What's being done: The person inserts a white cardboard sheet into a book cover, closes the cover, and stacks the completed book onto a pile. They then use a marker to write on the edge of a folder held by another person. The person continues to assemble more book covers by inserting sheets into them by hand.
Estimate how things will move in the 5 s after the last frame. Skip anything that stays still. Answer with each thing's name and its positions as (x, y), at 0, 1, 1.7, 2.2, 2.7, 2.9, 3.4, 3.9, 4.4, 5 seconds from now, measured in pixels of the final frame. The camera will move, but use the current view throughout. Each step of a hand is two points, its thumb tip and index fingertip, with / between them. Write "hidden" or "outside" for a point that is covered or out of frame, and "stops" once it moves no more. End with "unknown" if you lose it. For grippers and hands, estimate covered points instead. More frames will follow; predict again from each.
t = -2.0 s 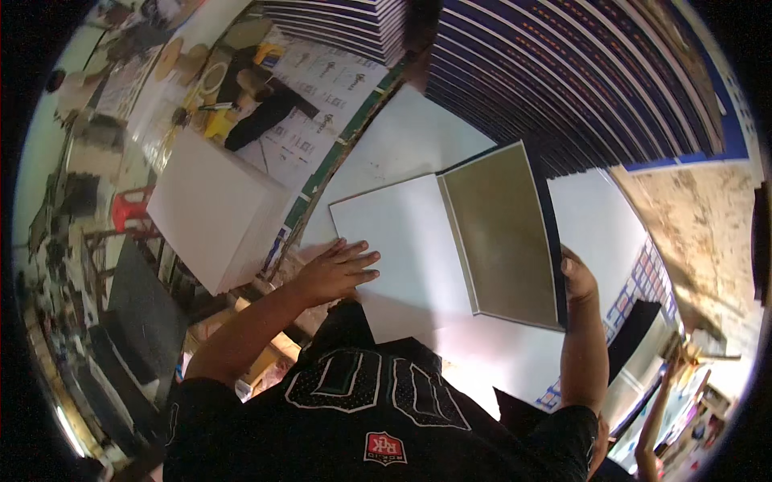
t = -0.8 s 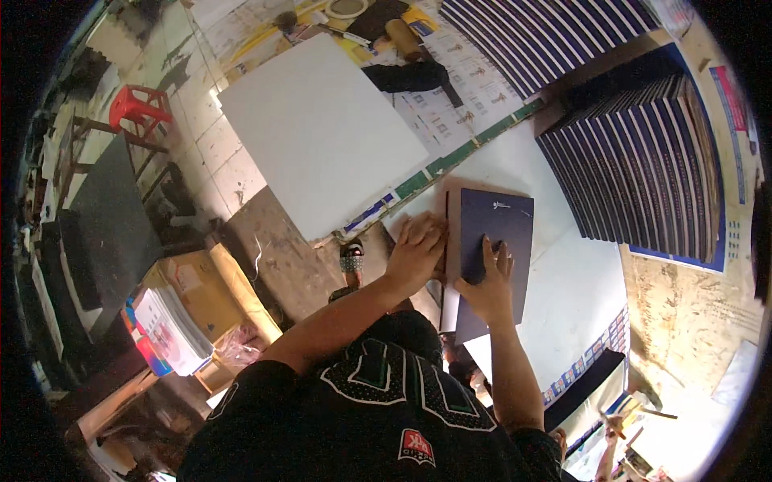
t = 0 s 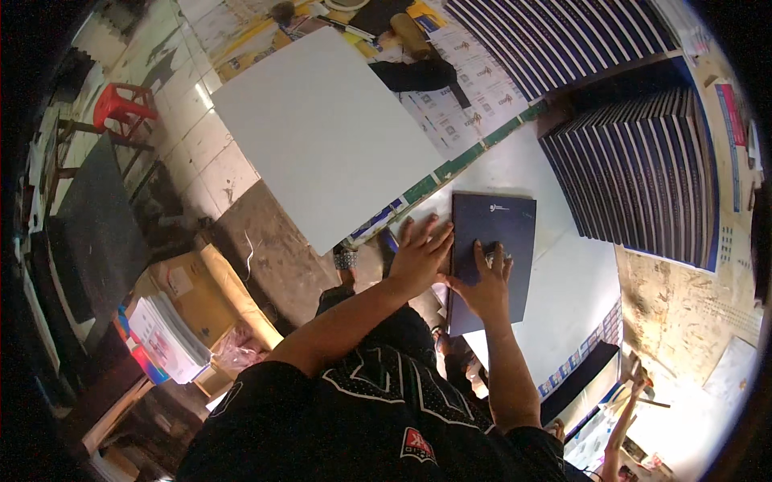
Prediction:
navy illustrated hardcover book: (491, 259) (490, 239) (483, 255) (479, 257) (480, 255) (480, 254) (480, 252) (491, 258) (494, 276) (518, 284)
black cloth: (414, 75) (385, 74) (515, 202) (555, 198) (535, 245) (521, 279) (547, 250) (554, 257) stops
left hand: (445, 277)/(451, 233) (471, 255)/(475, 225) (463, 245)/(466, 213) (463, 240)/(466, 209) unknown
right hand: (445, 278)/(479, 241) (389, 83)/(424, 71) (491, 220)/(504, 202) (562, 177)/(555, 190) (521, 253)/(531, 240) (511, 289)/(517, 277) (550, 251)/(558, 244) (435, 291)/(472, 262) (514, 367)/(531, 317) (539, 347)/(571, 334)

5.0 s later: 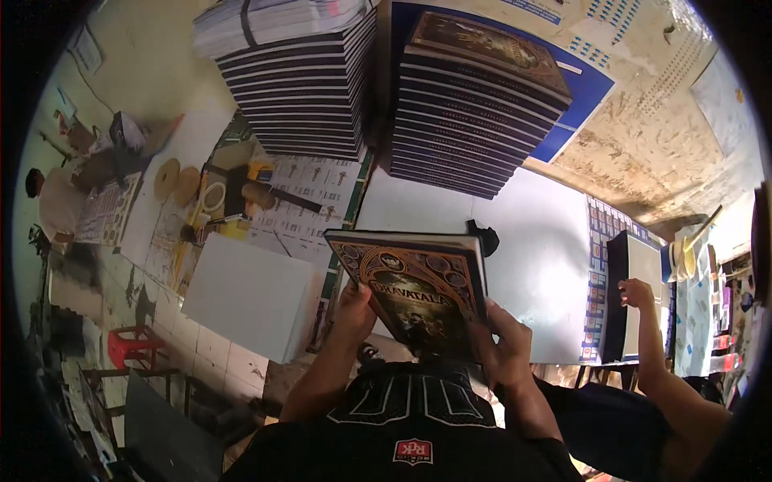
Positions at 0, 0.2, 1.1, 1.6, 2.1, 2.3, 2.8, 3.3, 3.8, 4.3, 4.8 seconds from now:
navy illustrated hardcover book: (416, 295) (424, 287) (452, 271) (441, 289) (442, 308) (440, 302) (459, 266) (424, 276) (428, 262) (387, 247) (397, 265)
left hand: (363, 280)/(374, 267) (360, 274)/(368, 253) (371, 223)/(382, 219) (379, 204)/(370, 210) (383, 340)/(374, 338) (375, 381)/(365, 378) (395, 341)/(387, 345) (356, 292)/(368, 309) (356, 281)/(368, 288) (369, 263)/(398, 252) (347, 263)/(303, 212)
right hand: (474, 323)/(483, 294) (481, 317)/(483, 297) (508, 294)/(517, 268) (496, 280)/(492, 274) (499, 300)/(495, 296) (495, 293)/(490, 289) (501, 262)/(491, 245) (482, 239)/(477, 243) (477, 241)/(490, 237) (415, 321)/(412, 306) (437, 291)/(439, 270)

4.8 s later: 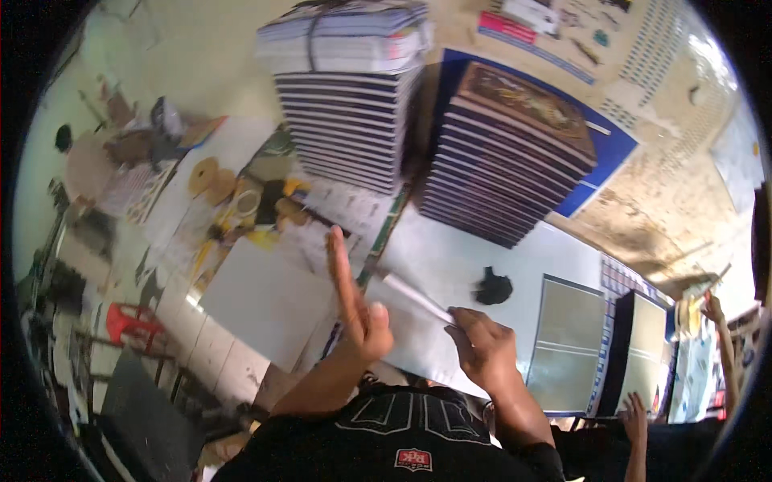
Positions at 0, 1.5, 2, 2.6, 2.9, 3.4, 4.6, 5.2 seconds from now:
navy illustrated hardcover book: (419, 299) (532, 96) (534, 105) stops
black cloth: (492, 287) (492, 287) (492, 287) (455, 278) (425, 82) (329, 183) (358, 204) (358, 204)
navy book cover with grey board lining: (567, 347) (567, 347) (567, 347) (567, 347) (567, 347) (567, 347) (499, 340) (452, 292)
left hand: (378, 292)/(343, 238) (395, 329)/(391, 315) (416, 380)/(424, 363) (462, 282)/(460, 264) (449, 82)/(432, 76) (348, 179)/(333, 200) (459, 300)/(458, 307) (385, 250)/(378, 250)
right hand: (452, 328)/(457, 309) (537, 131)/(515, 90) (536, 294)/(545, 275) (475, 290)/(472, 267) (526, 260)/(526, 233) (578, 306)/(581, 298) (551, 322)/(551, 322) (515, 284)/(520, 287)

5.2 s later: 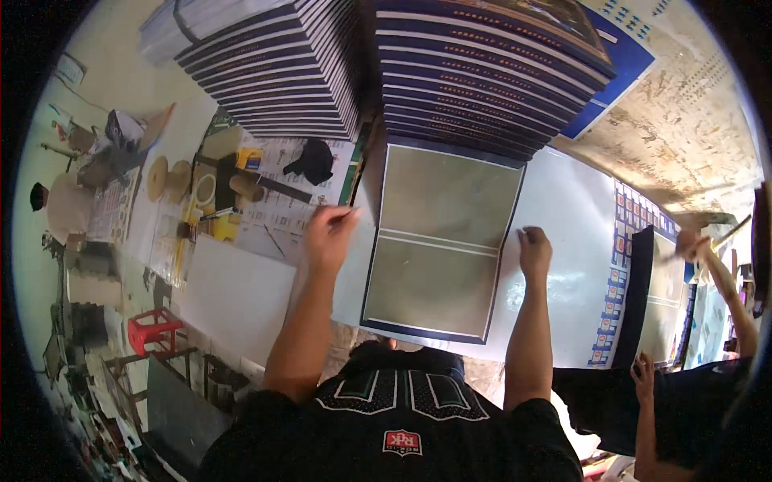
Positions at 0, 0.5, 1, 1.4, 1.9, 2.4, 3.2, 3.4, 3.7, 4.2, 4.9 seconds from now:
white page block: (235, 295) (241, 295) (323, 309) (430, 302) (438, 295) (437, 288) (435, 287) (436, 286) (434, 289) stops
left hand: (352, 211)/(345, 211) (163, 337)/(166, 335) (226, 318)/(231, 307) (362, 295)/(354, 279) (366, 297)/(361, 282) (366, 284)/(357, 280) (366, 281)/(358, 276) (367, 281)/(360, 277) (364, 281)/(356, 278) (358, 280)/(349, 271) (361, 256)/(352, 244)
right hand: (516, 227)/(523, 228) (296, 337)/(265, 323) (416, 322)/(427, 292) (490, 318)/(502, 305) (492, 317)/(504, 306) (498, 308)/(503, 302) (495, 308)/(498, 303) (496, 304)/(499, 300) (495, 306)/(497, 301) (497, 300)/(500, 297) (492, 287)/(496, 284)

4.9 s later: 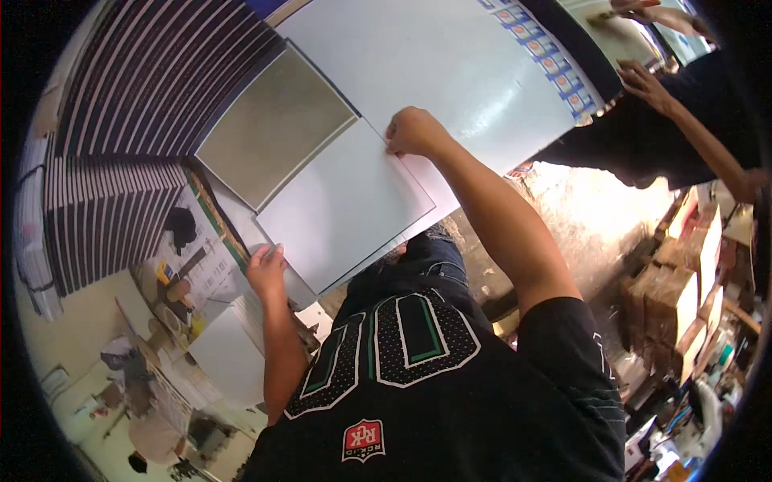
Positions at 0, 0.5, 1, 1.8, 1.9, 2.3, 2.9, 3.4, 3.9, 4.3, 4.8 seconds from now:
left hand: (279, 243)/(269, 242) (274, 242)/(265, 240) (289, 233)/(273, 232) (287, 233)/(277, 229) (287, 233)/(277, 230) (293, 239)/(269, 236) (281, 257)/(265, 255) (291, 249)/(266, 237) (351, 211)/(326, 194) (359, 215)/(331, 203) (385, 261)/(371, 240)
right hand: (393, 146)/(395, 140) (391, 143)/(390, 138) (403, 131)/(408, 129) (405, 125)/(409, 122) (404, 126)/(409, 123) (403, 137)/(409, 133) (390, 151)/(389, 142) (379, 150)/(375, 128) (354, 202)/(335, 178) (336, 94)/(336, 66) (382, 58)/(382, 45)

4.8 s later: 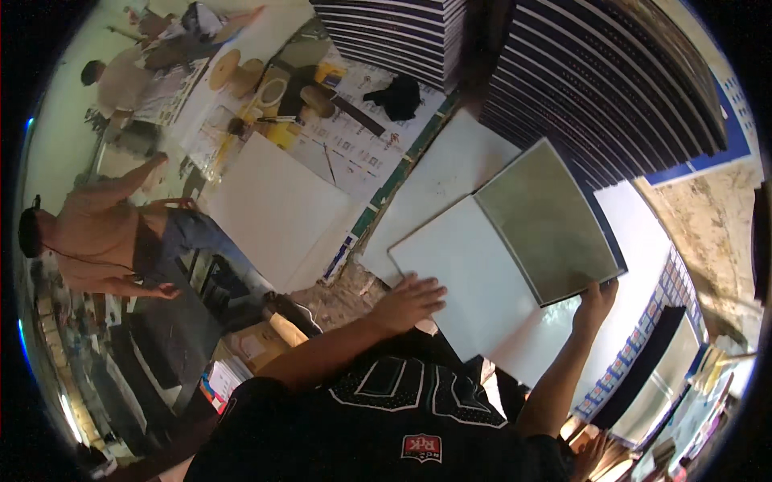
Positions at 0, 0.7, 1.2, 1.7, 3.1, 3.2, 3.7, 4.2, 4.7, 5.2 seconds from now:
navy book cover with grey board lining: (507, 247) (515, 275) (512, 272) (512, 273) (480, 270) (480, 269) (489, 262) (486, 269) (470, 304) (416, 317)
left hand: (426, 316)/(441, 299) (403, 293)/(418, 286) (399, 296)/(418, 290) (407, 293)/(423, 288) (447, 286)/(446, 251) (446, 288)/(444, 251) (476, 241)/(481, 212) (471, 236)/(477, 209) (409, 241)/(420, 232) (371, 225)/(393, 216)
right hand: (594, 271)/(601, 262) (605, 273)/(572, 267) (583, 267)/(550, 264) (581, 280)/(551, 268) (448, 282)/(478, 238) (447, 281)/(477, 240) (445, 272)/(475, 246) (428, 291)/(464, 256) (491, 355)/(513, 326) (450, 400)/(463, 384)

